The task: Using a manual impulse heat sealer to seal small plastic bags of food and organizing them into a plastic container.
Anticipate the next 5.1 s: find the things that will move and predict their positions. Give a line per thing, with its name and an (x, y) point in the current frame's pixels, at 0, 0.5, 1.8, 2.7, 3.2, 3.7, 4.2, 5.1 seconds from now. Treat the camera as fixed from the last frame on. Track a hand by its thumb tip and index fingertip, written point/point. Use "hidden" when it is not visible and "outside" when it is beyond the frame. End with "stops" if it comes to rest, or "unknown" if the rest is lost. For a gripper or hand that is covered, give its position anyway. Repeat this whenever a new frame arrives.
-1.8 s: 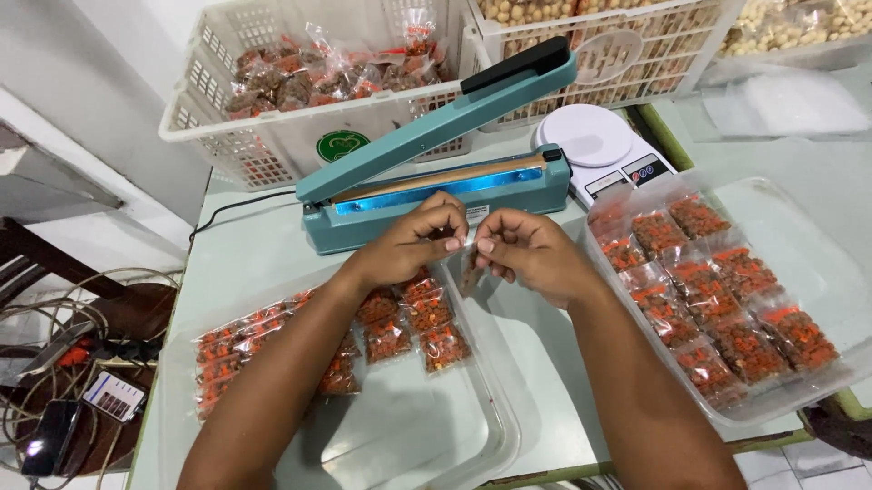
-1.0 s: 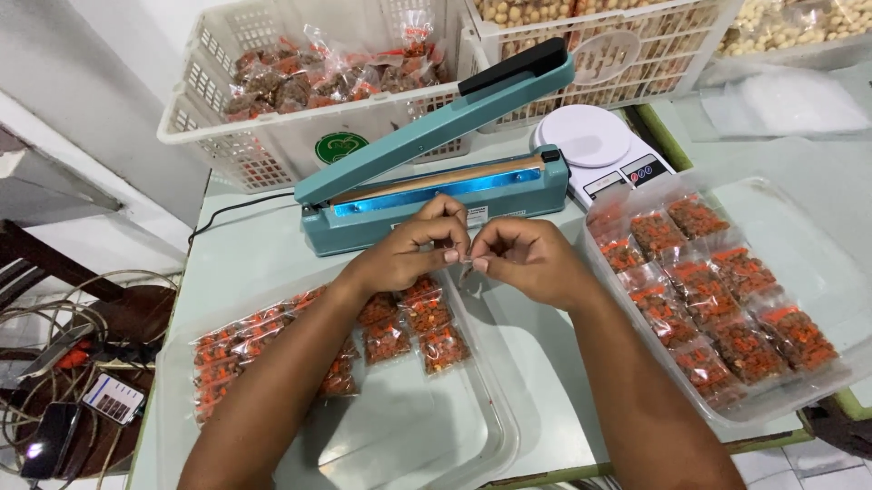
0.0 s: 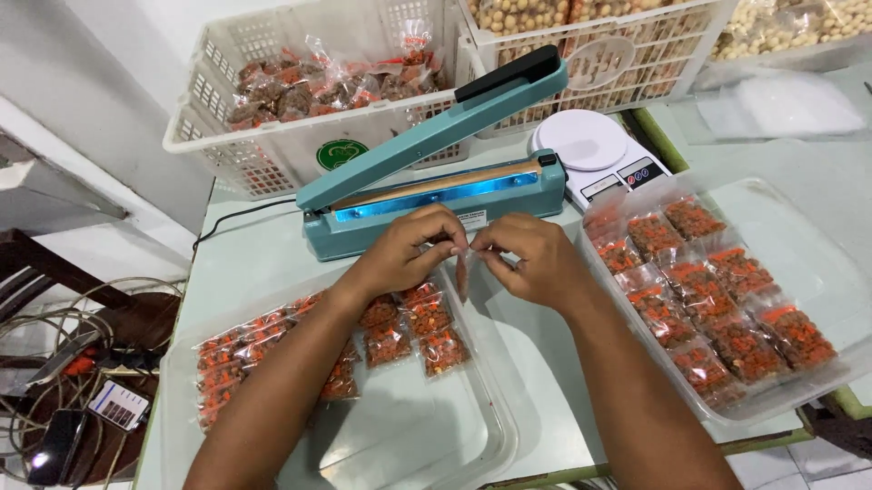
small clear bag of orange-brown snack: (463, 272) (476, 259) (489, 237) (477, 226) (483, 228) (475, 224) (468, 236) (484, 238)
left hand: (462, 245)/(463, 248) (461, 236)/(469, 240) (467, 249)/(468, 202) (451, 205)/(460, 220) (461, 210)/(455, 195) (469, 229)/(461, 211) (465, 222)/(460, 221) (481, 243)/(469, 219)
right hand: (483, 248)/(474, 249) (491, 226)/(494, 234) (500, 219)/(498, 216) (474, 230)/(478, 218) (478, 223)/(484, 211) (479, 216)/(482, 209) (474, 222)/(481, 210) (500, 207)/(492, 209)

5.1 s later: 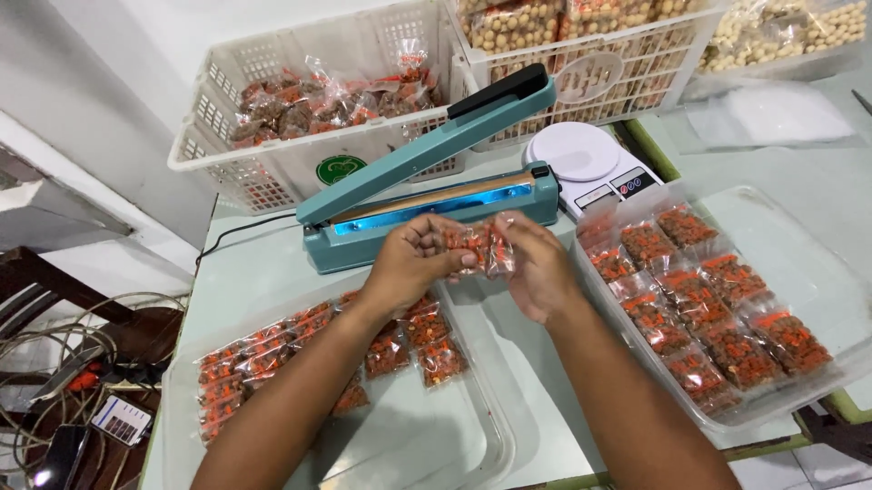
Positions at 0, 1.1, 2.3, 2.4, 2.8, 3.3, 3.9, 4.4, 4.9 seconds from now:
small clear bag of orange-brown snack: (480, 249) (475, 225) (464, 219) (466, 221) (475, 226) (470, 225) (476, 227) (501, 245) (810, 244)
left hand: (476, 254)/(465, 230) (472, 248)/(463, 238) (467, 235)/(459, 239) (469, 236)/(463, 238) (475, 240)/(462, 231) (464, 230)/(453, 227) (456, 215)/(449, 224) (483, 239)/(478, 242) (534, 327)/(536, 322)
right hand: (495, 218)/(487, 221) (482, 211)/(496, 199) (476, 232)/(479, 230) (479, 227)/(480, 227) (491, 219)/(490, 220) (470, 245)/(480, 237) (460, 261)/(472, 239) (502, 252)/(514, 244) (814, 242)/(811, 249)

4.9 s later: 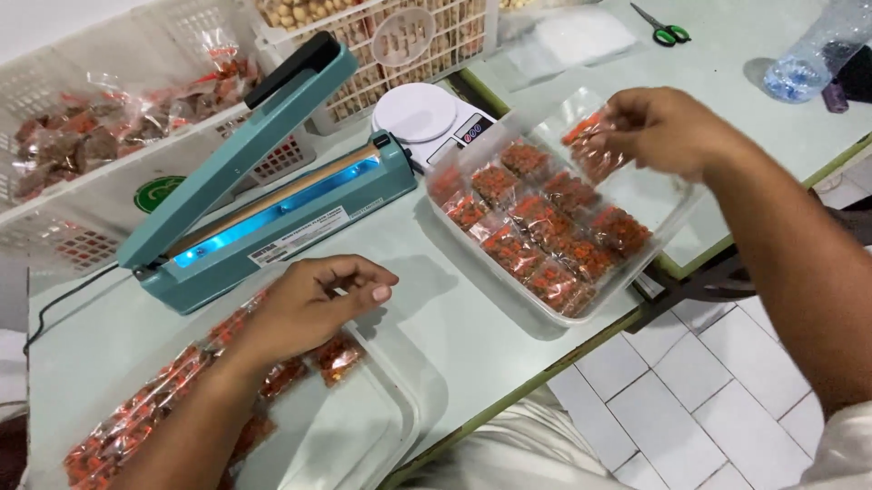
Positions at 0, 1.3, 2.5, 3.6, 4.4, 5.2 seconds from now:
small clear bag of orange-brown snack: (597, 142) (541, 145) (552, 142) stops
small clear bag of orange-brown snack: outside outside outside (297, 219) (277, 233) (251, 222)
left hand: (388, 291)/(395, 285) (265, 341)/(269, 322) outside/(173, 466) (302, 218)/(305, 206) (264, 234)/(237, 227) (261, 243)/(256, 226)
right hand: (601, 139)/(601, 145) (534, 133)/(510, 114) (204, 393)/(203, 370) (308, 228)/(301, 186) (308, 205)/(311, 216) (286, 207)/(289, 194)

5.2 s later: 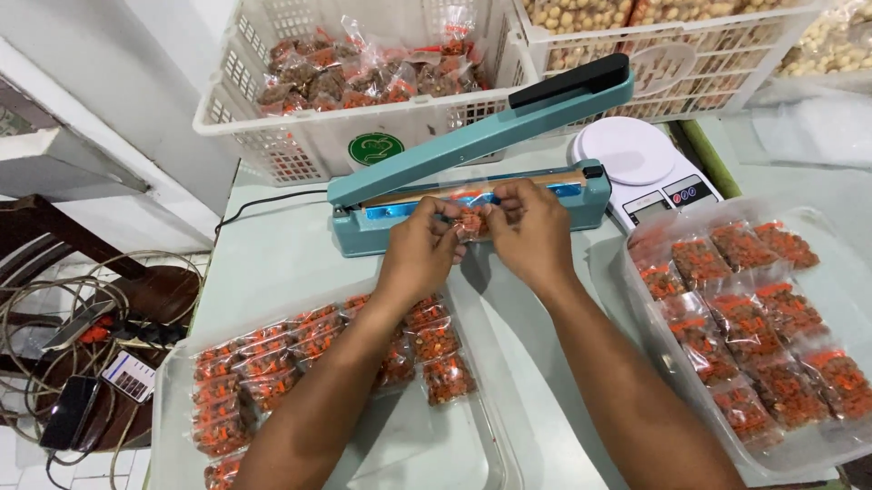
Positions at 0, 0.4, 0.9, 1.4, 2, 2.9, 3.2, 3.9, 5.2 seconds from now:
teal impulse heat sealer lever with black handle: (484, 133) (484, 133) (484, 133) (484, 133) (482, 144) (474, 172) stops
left hand: (458, 232)/(458, 213) (451, 232)/(458, 213) (449, 238)/(464, 220) (455, 239)/(469, 220) (457, 234)/(470, 221) (457, 240)/(468, 217) (457, 240)/(467, 217) (461, 242)/(456, 226) (485, 230)/(458, 167)
right hand: (490, 207)/(497, 195) (484, 202)/(455, 187) (486, 209)/(446, 187) (521, 219)/(487, 192) (491, 135)/(517, 73) (506, 165)/(529, 121) (505, 165)/(529, 121) (497, 171)/(526, 126) (487, 169)/(520, 127)

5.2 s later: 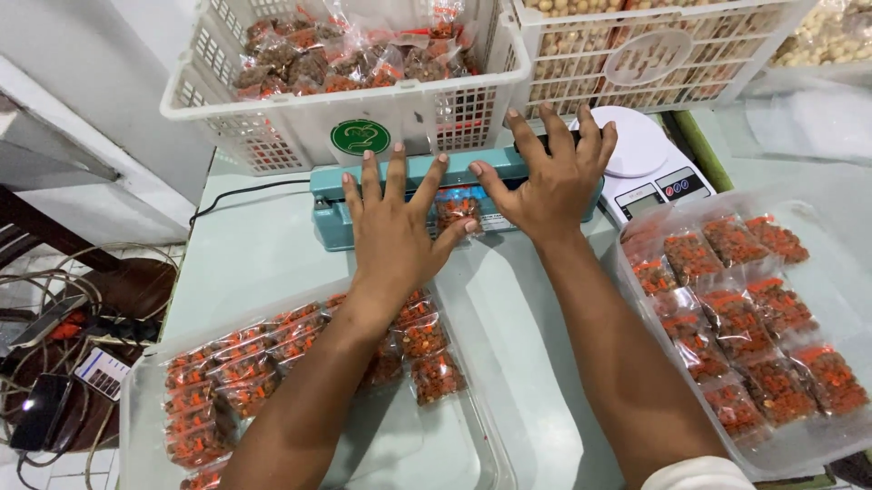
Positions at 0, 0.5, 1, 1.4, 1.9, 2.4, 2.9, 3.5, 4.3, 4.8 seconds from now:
teal impulse heat sealer lever with black handle: (461, 167) (458, 168) (459, 168) (460, 167) (461, 168) (460, 168) (461, 169) (462, 167) (454, 133) (474, 124)
left hand: (473, 225)/(444, 158) (472, 228)/(442, 156) (471, 232)/(442, 157) (472, 241)/(441, 159) (470, 245)/(441, 156) (464, 250)/(439, 157) (454, 260)/(439, 161) (441, 251)/(435, 158) (432, 217)/(442, 212) (446, 215)/(448, 209)
right hand: (475, 161)/(509, 116) (474, 163)/(511, 119) (475, 164)/(513, 122) (475, 161)/(514, 125) (477, 161)/(513, 129) (475, 157)/(513, 127) (478, 164)/(516, 129) (479, 161)/(516, 125) (483, 94)/(512, 35) (466, 186)/(476, 226)

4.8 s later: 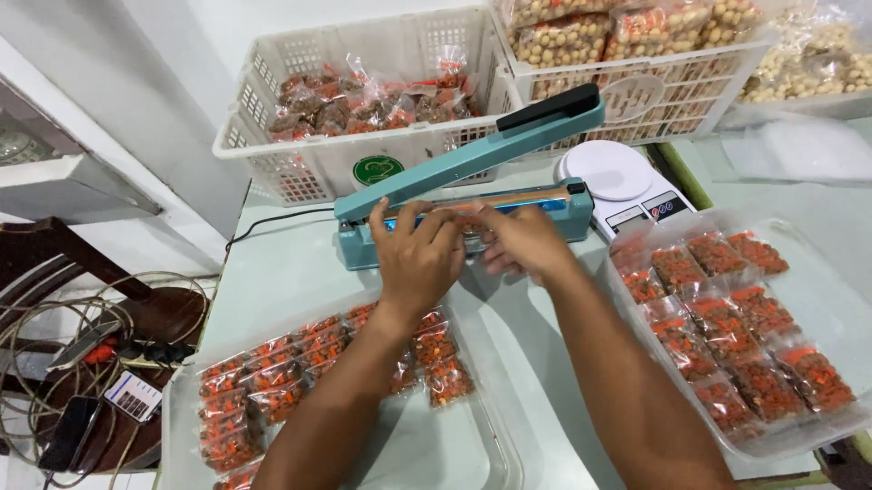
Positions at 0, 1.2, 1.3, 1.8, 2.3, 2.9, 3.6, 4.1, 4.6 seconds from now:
small clear bag of orange-brown snack: (470, 231) (497, 236) (498, 246) (516, 270) (512, 260) (511, 246) (510, 243) (519, 260) (518, 239)
left hand: (455, 230)/(458, 225) (493, 235)/(479, 231) (500, 232)/(489, 233) (478, 206)/(478, 234) (527, 271)/(513, 260) (508, 245)/(501, 237) (509, 257)/(501, 236) (528, 254)/(514, 251) (512, 253)/(495, 210)
right hand: (472, 205)/(482, 241) (491, 271)/(534, 206) (501, 258)/(512, 232) (520, 253)/(531, 253) (515, 243)/(528, 241) (504, 261)/(518, 249) (514, 251)/(519, 241) (518, 274)/(521, 261) (516, 246)/(520, 229)

